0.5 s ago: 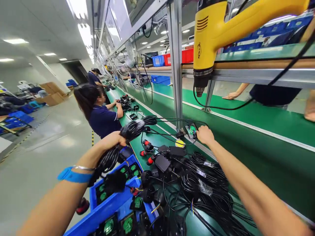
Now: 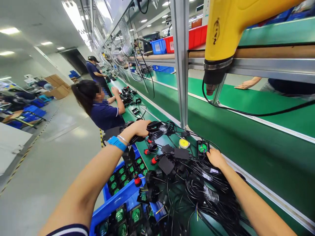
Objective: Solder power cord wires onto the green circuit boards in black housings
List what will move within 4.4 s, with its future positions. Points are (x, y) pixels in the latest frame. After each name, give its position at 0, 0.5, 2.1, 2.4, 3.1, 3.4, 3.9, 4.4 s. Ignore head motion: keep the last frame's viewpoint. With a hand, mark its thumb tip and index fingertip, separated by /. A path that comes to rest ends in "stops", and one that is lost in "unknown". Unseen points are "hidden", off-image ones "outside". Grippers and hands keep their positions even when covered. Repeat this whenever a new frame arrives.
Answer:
black housing with green circuit board: (203, 148) (205, 155) (210, 156) stops
coiled black power cord: (160, 129) (160, 135) (174, 154) hidden hidden hidden hidden hidden
coiled black power cord: (209, 195) (209, 195) (209, 195) (209, 195) (209, 195) (218, 200) outside (244, 229)
black power adapter box: (181, 154) (181, 154) (183, 162) (186, 171) stops
left hand: (145, 135)/(151, 125) (149, 129)/(162, 123) (182, 174)/(187, 166) outside outside (208, 208)/(214, 196) outside (230, 222)/(237, 210)
right hand: (205, 154)/(207, 151) (207, 158)/(208, 159) (261, 201)/(256, 197) unknown

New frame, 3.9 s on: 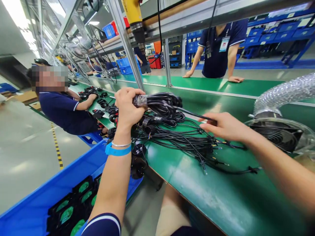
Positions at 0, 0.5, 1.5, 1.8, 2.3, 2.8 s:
coiled black power cord: (154, 102) (170, 123) (167, 124) stops
left hand: (145, 107)/(146, 96) (165, 127)/(168, 118) (117, 138)/(126, 132) (126, 133)/(127, 132) (127, 135)/(129, 133) (135, 135)/(134, 131)
right hand: (201, 127)/(199, 123) (227, 146)/(222, 141) (174, 125)/(175, 125) (176, 134)/(180, 137) (176, 151)/(181, 155) (168, 137)/(170, 134)

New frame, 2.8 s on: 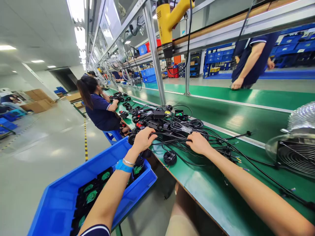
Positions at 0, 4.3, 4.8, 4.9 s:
black housing with green circuit board: hidden (84, 173) outside outside
black housing with green circuit board: hidden (92, 191) outside outside
left hand: (156, 135)/(155, 132) (78, 191)/(84, 185) outside outside

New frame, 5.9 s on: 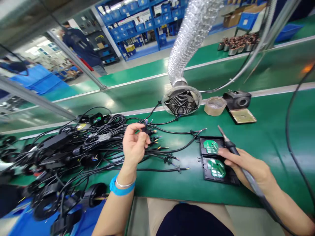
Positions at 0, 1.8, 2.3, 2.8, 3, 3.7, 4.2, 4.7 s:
soldering iron: (241, 164) hidden hidden (217, 151) (224, 152) (221, 155) (224, 155) (215, 163)
black housing with green circuit board: (213, 146) hidden hidden (200, 156) stops

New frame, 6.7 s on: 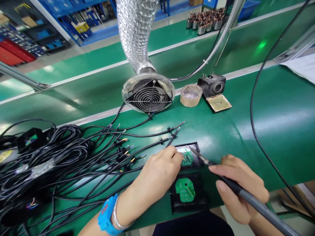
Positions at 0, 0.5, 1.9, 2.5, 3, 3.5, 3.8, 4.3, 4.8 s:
soldering iron: (231, 184) (220, 189) (218, 192) (222, 192) (220, 192) (216, 198) (222, 195) stops
right hand: (221, 181)/(213, 170) (210, 182)/(200, 177) (211, 186)/(198, 184) (215, 184)/(202, 179) (213, 183)/(201, 179) (211, 193)/(196, 188) (214, 186)/(203, 187) (212, 183)/(199, 181) (212, 184)/(200, 186)

